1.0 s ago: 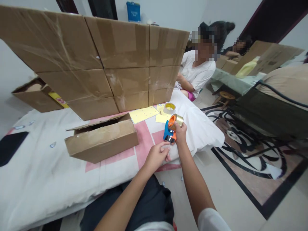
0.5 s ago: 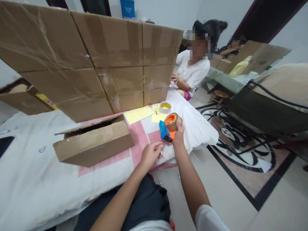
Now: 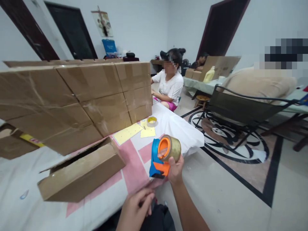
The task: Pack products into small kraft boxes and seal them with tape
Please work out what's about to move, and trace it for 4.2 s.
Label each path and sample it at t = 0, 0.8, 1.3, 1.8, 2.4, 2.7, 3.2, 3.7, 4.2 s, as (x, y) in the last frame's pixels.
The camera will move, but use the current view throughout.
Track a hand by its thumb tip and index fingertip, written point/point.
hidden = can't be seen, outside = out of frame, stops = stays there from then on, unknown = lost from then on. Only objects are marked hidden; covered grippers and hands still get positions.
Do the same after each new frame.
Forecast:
orange and blue tape dispenser: (165, 157) outside outside outside outside outside outside (143, 230) (145, 228)
right hand: (170, 156)/(164, 154) (167, 210)/(158, 191) (176, 217)/(163, 216) (154, 177)/(147, 180) (169, 219)/(149, 208) (163, 212)/(152, 201) (158, 195)/(149, 193) (155, 191)/(145, 194) (153, 192)/(146, 192)

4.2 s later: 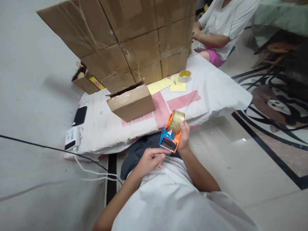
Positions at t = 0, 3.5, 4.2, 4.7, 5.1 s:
orange and blue tape dispenser: (173, 130) (190, 93) stops
left hand: (166, 155)/(171, 154) (141, 127)/(149, 126) (116, 97)/(117, 85) (127, 103)/(122, 92) (129, 105)/(129, 98)
right hand: (180, 122)/(173, 121) (140, 126)/(137, 127) (131, 93)/(135, 97) (125, 92)/(127, 94) (127, 93)/(129, 94)

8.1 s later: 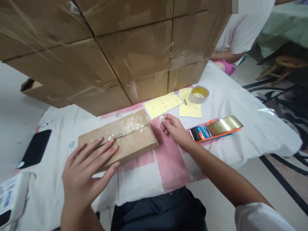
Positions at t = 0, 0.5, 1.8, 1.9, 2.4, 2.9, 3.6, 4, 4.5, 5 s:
small kraft box with taped flaps: (119, 139) (126, 137) (125, 133) (122, 139) (114, 145) (109, 147) (109, 146) (110, 144) (110, 144) (115, 142)
small white and blue sticker: (162, 119) (157, 129) (151, 132) (147, 138) (142, 149) (138, 150) (139, 150) (140, 151) (138, 152) (137, 153)
left hand: (115, 160)/(117, 147) (115, 159)/(119, 143) (109, 154)/(113, 141) (101, 155)/(102, 141) (140, 161)/(114, 168) (142, 153)/(121, 162) (140, 154)/(124, 161) (137, 154)/(123, 163) (137, 155)/(123, 162) (135, 155)/(122, 162)
right hand: (161, 119)/(165, 124) (157, 132)/(156, 131) (157, 138)/(146, 130) (155, 143)/(144, 136) (151, 148)/(141, 147) (149, 154)/(137, 149) (140, 146)/(138, 135) (140, 148)/(142, 138) (140, 147)/(141, 138) (139, 148)/(138, 138)

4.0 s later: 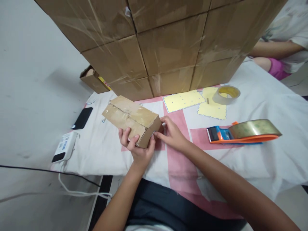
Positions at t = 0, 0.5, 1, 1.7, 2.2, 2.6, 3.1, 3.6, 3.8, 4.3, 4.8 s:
small kraft box with taped flaps: (133, 121) (133, 121) (136, 120) (135, 120) (139, 121) (163, 101) outside (274, 57) (280, 50) (280, 50) hidden
small white and blue sticker: (154, 135) (153, 136) (151, 135) (150, 136) hidden hidden hidden (273, 72) (279, 66) (278, 61) hidden
left hand: (152, 137)/(140, 136) (151, 137)/(140, 136) (149, 137)/(139, 135) (150, 137)/(139, 136) (154, 141)/(139, 132) (177, 127)/(158, 112) outside (268, 72)/(274, 60) (272, 65)/(277, 53) (111, 106)/(114, 112) (89, 101)/(81, 99)
right hand: (155, 132)/(158, 125) (155, 132)/(157, 124) (153, 132)/(154, 124) (154, 132)/(155, 124) (153, 134)/(158, 125) (176, 120)/(182, 105) outside (278, 85)/(292, 79) (281, 90)/(282, 86) (283, 91)/(276, 98) (195, 71)/(197, 75)

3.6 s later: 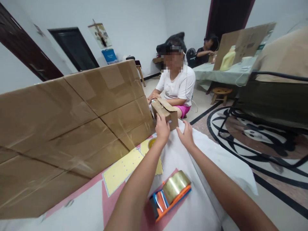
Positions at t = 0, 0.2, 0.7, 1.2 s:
left hand: (167, 123)/(165, 116) (165, 120)/(163, 113) outside outside
right hand: (177, 127)/(181, 121) (181, 129)/(181, 126) (179, 134)/(179, 139) (100, 161)/(106, 160)

